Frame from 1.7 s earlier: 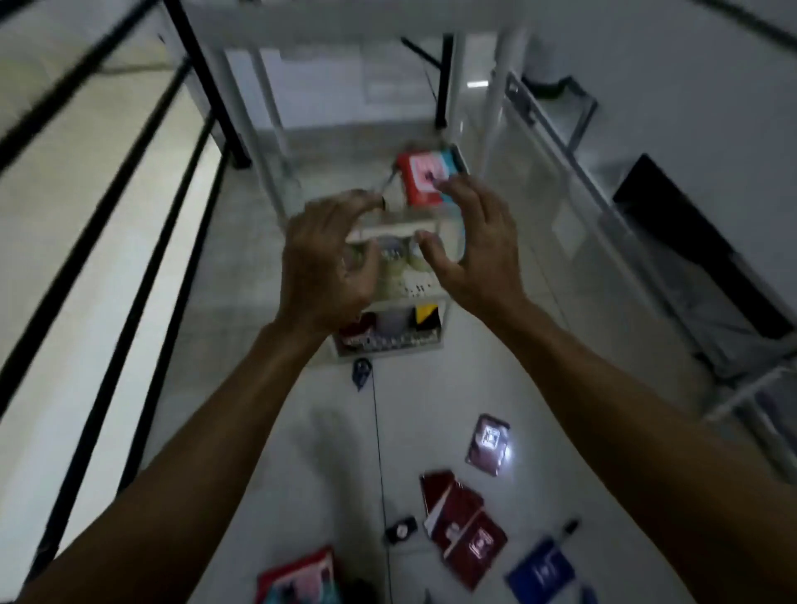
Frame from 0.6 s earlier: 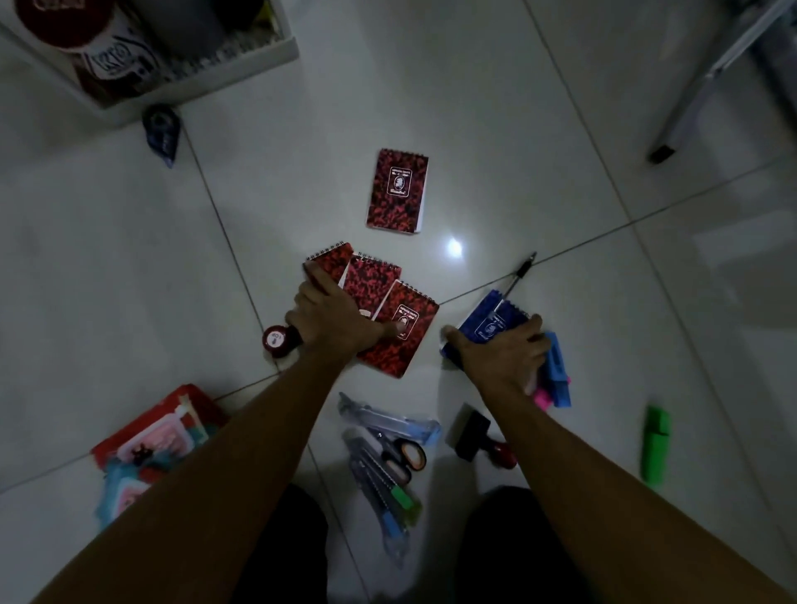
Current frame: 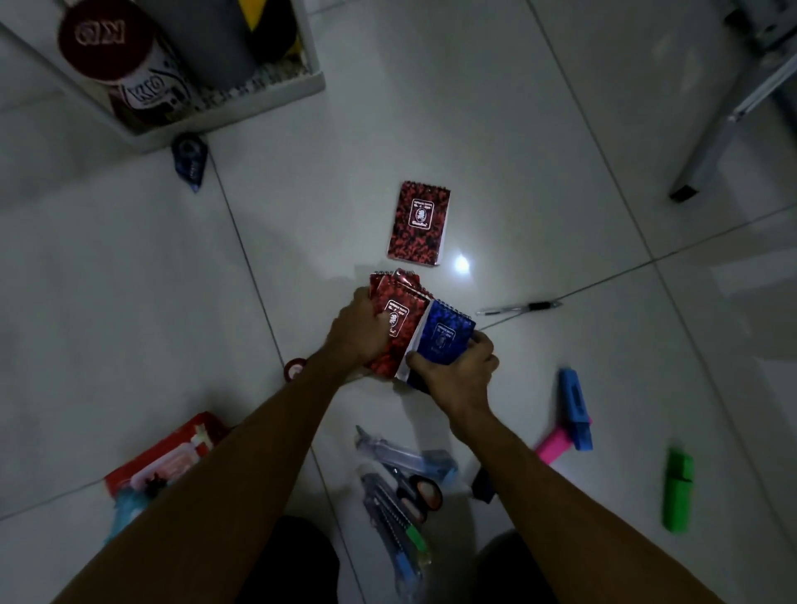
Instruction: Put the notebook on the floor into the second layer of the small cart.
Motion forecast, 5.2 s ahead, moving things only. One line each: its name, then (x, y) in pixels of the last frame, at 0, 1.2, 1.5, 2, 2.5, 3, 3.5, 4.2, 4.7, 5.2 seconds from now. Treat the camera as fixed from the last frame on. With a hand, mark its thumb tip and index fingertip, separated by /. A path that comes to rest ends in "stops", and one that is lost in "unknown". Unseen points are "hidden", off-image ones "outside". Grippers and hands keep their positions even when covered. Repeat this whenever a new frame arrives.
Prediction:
red patterned spiral notebook: (420, 223) (417, 224) (390, 217) (307, 229) (302, 185) hidden hidden hidden hidden hidden
stack of red notebooks: (395, 319) (309, 212) (288, 195) (265, 150) (235, 62) hidden hidden hidden hidden hidden
blue spiral notebook: (440, 341) (306, 259) (290, 245) hidden hidden hidden hidden hidden hidden hidden
left hand: (388, 310)/(375, 296) (321, 244)/(308, 235) (303, 234)/(288, 222) (305, 195)/(291, 189) (198, 163)/(216, 168) outside unknown
right hand: (408, 358)/(469, 333) (401, 254)/(449, 231) (388, 255)/(381, 225) (315, 264)/(301, 204) (285, 165)/(312, 153) unknown

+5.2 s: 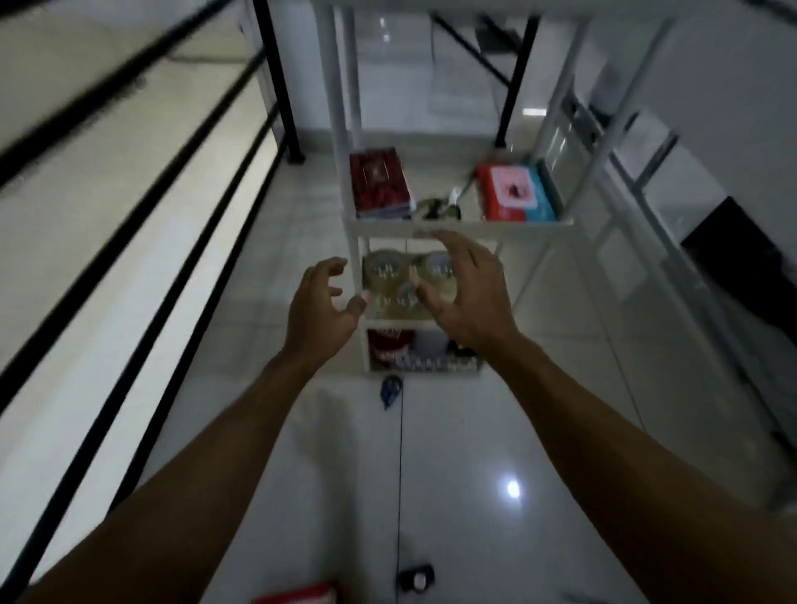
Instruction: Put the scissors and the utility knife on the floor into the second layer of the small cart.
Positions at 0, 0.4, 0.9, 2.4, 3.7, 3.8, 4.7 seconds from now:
blue utility knife in plastic wrap: outside outside outside outside (447, 460) (452, 434) (471, 163)
bunch of green and blue utility knives: outside outside outside outside (440, 457) (444, 431) (465, 169)
left hand: (366, 295)/(344, 263) (374, 492)/(365, 462) outside/(389, 598) outside (458, 468)/(462, 460) (469, 441)/(477, 439) (409, 208)/(408, 175)
right hand: (415, 276)/(437, 235) (444, 494)/(462, 453) outside outside (451, 542)/(476, 485) (457, 512)/(480, 452) (457, 194)/(476, 154)

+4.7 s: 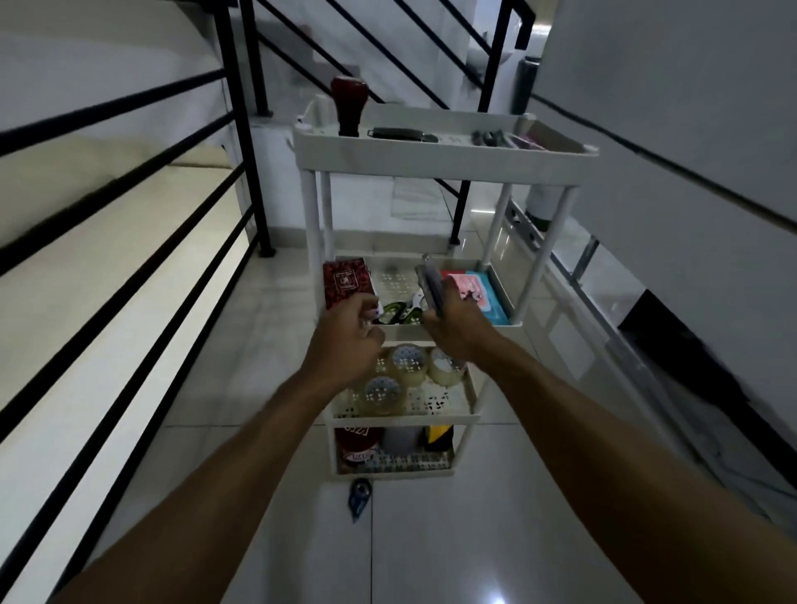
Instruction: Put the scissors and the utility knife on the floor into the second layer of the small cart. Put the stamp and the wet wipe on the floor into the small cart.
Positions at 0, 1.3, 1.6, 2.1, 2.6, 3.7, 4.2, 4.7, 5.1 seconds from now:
black-handled scissors: outside outside outside outside outside (409, 409) (397, 300) (397, 307) (397, 307)
left hand: (380, 328)/(378, 299) (414, 399)/(414, 360) (438, 549)/(433, 492) outside outside (339, 428)/(336, 380) (348, 369)/(346, 343) (349, 423)/(350, 404) (338, 516)/(333, 490)
right hand: (422, 312)/(436, 278) (426, 391)/(446, 344) (461, 553)/(488, 480) outside outside (392, 433)/(408, 407) (383, 301)/(399, 293) (393, 350)/(397, 337) (382, 509)/(368, 493)

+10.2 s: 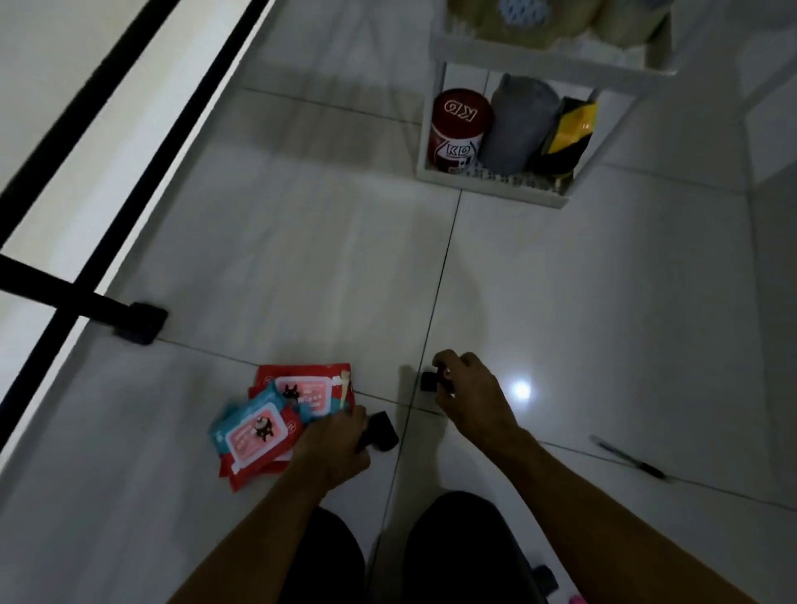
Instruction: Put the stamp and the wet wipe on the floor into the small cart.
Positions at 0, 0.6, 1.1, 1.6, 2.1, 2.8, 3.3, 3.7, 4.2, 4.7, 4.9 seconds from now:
red-handled stamp: (437, 380) outside hidden hidden hidden hidden hidden hidden hidden hidden hidden
red-handled stamp: (377, 432) outside hidden hidden hidden hidden hidden hidden hidden hidden hidden

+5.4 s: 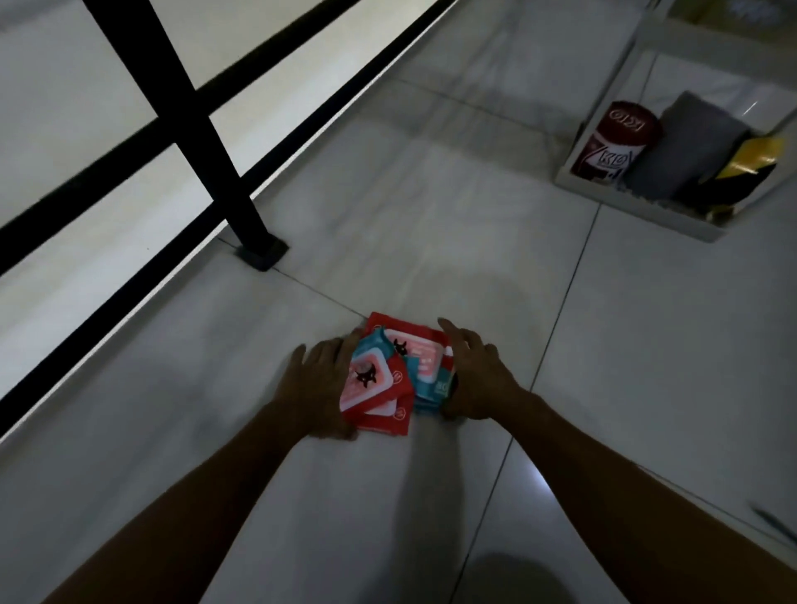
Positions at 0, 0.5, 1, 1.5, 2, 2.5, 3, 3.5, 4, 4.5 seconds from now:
red and teal wet wipe packs: (394, 372) (419, 366) (410, 377) (407, 393) (527, 261) hidden hidden hidden outside hidden
left hand: (365, 430)/(355, 329) (411, 396)/(418, 309) (382, 412)/(402, 318) (383, 412)/(403, 335) (433, 318)/(422, 201) outside outside outside outside outside
right hand: (435, 410)/(444, 319) (443, 426)/(439, 339) (402, 389)/(441, 344) (392, 376)/(414, 361) (531, 262)/(542, 255) unknown

